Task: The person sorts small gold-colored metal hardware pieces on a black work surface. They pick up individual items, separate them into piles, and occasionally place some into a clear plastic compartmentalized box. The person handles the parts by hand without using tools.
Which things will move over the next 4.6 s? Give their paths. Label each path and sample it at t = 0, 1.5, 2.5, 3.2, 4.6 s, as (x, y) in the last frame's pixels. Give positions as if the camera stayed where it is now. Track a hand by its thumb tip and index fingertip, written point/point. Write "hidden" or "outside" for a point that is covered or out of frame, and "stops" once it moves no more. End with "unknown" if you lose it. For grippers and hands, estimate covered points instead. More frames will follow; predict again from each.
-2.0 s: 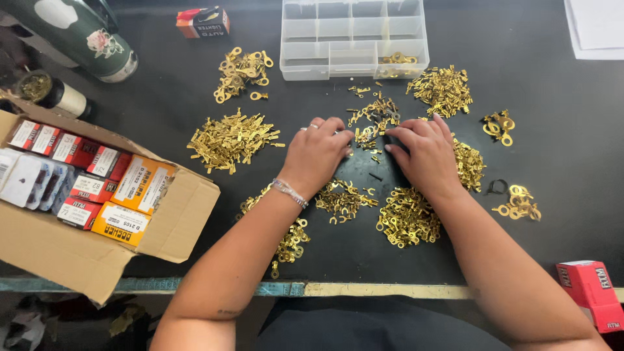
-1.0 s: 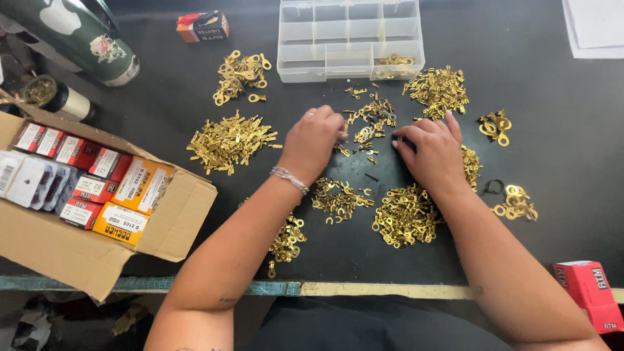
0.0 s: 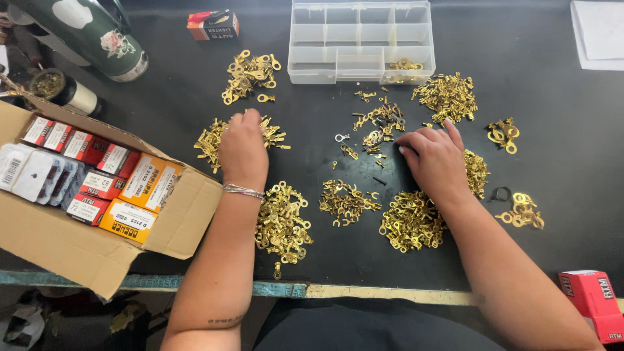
left hand: (260, 128)/(256, 128) (327, 167)/(332, 152) (335, 164)/(329, 160) (336, 166)/(329, 161) (342, 166)/(342, 157)
right hand: (401, 151)/(401, 143) (430, 125)/(436, 121) (385, 164)/(386, 153) (357, 199)/(360, 193) (439, 123)/(442, 121)

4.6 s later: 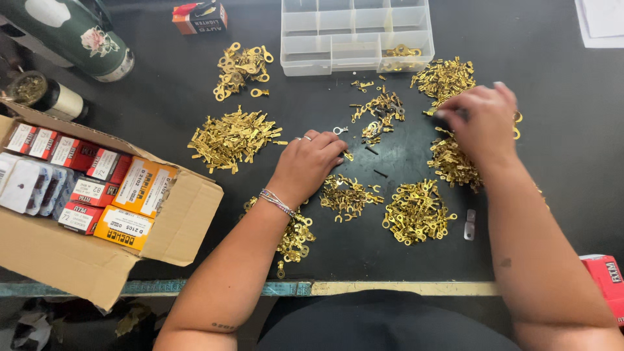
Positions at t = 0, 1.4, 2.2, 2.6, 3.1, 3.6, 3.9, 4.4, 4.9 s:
short black pin: (380, 174) hidden hidden hidden (382, 161) stops
left hand: (341, 160)/(341, 151) (333, 149)/(334, 139) (338, 149)/(332, 148) (361, 166)/(360, 159) (336, 148)/(339, 125) (305, 136)/(307, 125) (328, 162)/(329, 147) (326, 159)/(325, 153) (327, 161)/(320, 157)
right hand: (439, 111)/(442, 109) (365, 170)/(367, 156) (379, 156)/(380, 141) (360, 167)/(357, 154) (380, 152)/(377, 148) (382, 152)/(380, 146) (392, 153)/(391, 144) (410, 147)/(409, 136) (394, 155)/(397, 142)

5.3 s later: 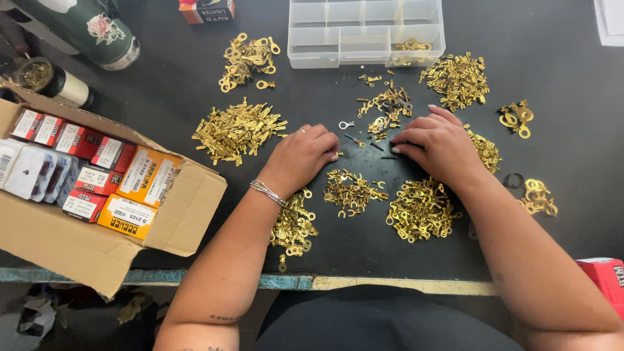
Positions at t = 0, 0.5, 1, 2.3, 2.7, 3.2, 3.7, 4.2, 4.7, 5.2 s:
left hand: (337, 157)/(327, 152) (338, 156)/(330, 153) (341, 159)/(332, 154) (335, 147)/(339, 145) (333, 149)/(337, 143) (261, 120)/(256, 119) (300, 129)/(293, 121) (315, 134)/(309, 131) (316, 136)/(311, 134) (319, 138)/(314, 135)
right hand: (395, 150)/(398, 142) (396, 148)/(399, 142) (403, 202)/(408, 197) (399, 147)/(403, 140) (375, 165)/(378, 160) (379, 159)/(384, 154) (355, 130)/(359, 124) (367, 110)/(368, 101) (344, 108)/(347, 101) (386, 130)/(386, 120)

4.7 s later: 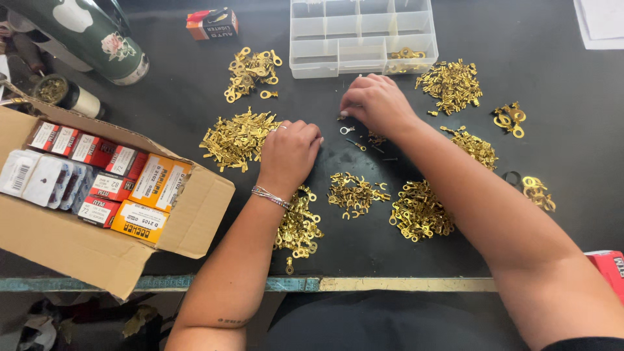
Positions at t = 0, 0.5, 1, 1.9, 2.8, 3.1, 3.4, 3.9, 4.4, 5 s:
left hand: (319, 141)/(315, 139) (322, 143)/(317, 140) (320, 142)/(316, 140) (345, 148)/(344, 133) (293, 125)/(292, 120) (266, 120)/(268, 120) (267, 119)/(270, 119) (337, 140)/(336, 140) (309, 172)/(308, 173) (307, 163)/(303, 167)
right hand: (345, 115)/(347, 108) (386, 134)/(386, 124) (375, 133)/(378, 125) (366, 140)/(367, 135) (357, 161)/(352, 153) (354, 174)/(350, 170) (358, 164)/(356, 156) (352, 155)/(353, 145) (355, 156)/(354, 152) (386, 129)/(382, 122)

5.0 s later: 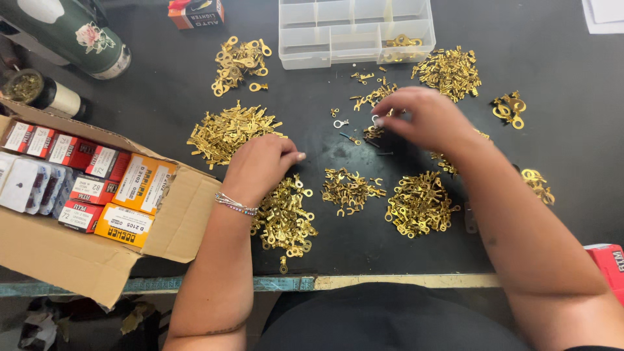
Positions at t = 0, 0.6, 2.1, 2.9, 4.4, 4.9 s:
left hand: (299, 159)/(295, 163) (305, 189)/(299, 187) (341, 156)/(335, 113) (345, 161)/(338, 119) (337, 163)/(334, 128) (336, 163)/(334, 129)
right hand: (381, 122)/(377, 114) (393, 129)/(395, 120) (406, 106)/(402, 101) (380, 121)/(384, 115) (359, 109)/(361, 105) (361, 109)/(366, 105)

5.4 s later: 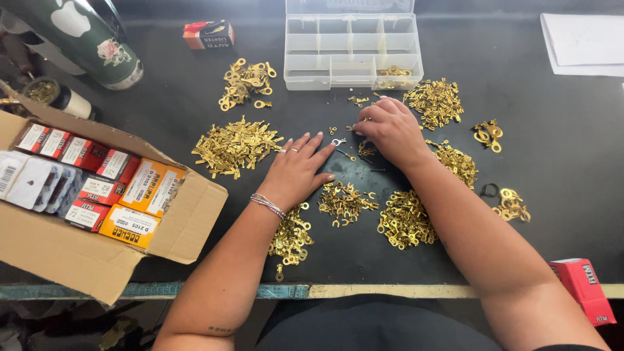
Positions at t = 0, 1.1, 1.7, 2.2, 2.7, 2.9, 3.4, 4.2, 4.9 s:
small brass connector: hidden (352, 175) (339, 188) hidden hidden hidden hidden hidden hidden
left hand: (333, 177)/(333, 146) (335, 171)/(336, 155) (340, 194)/(337, 184) (334, 174)/(336, 165) (329, 166)/(330, 159) (330, 166)/(331, 158) (330, 168)/(329, 161) (331, 172)/(329, 163) (340, 174)/(343, 169)
right hand: (355, 130)/(359, 128) (357, 182)/(354, 168) (352, 171)/(350, 165) (354, 162)/(357, 155) (371, 146)/(370, 140) (379, 150)/(381, 140) (365, 157)/(365, 147) (352, 162)/(355, 159) (372, 143)/(373, 133)

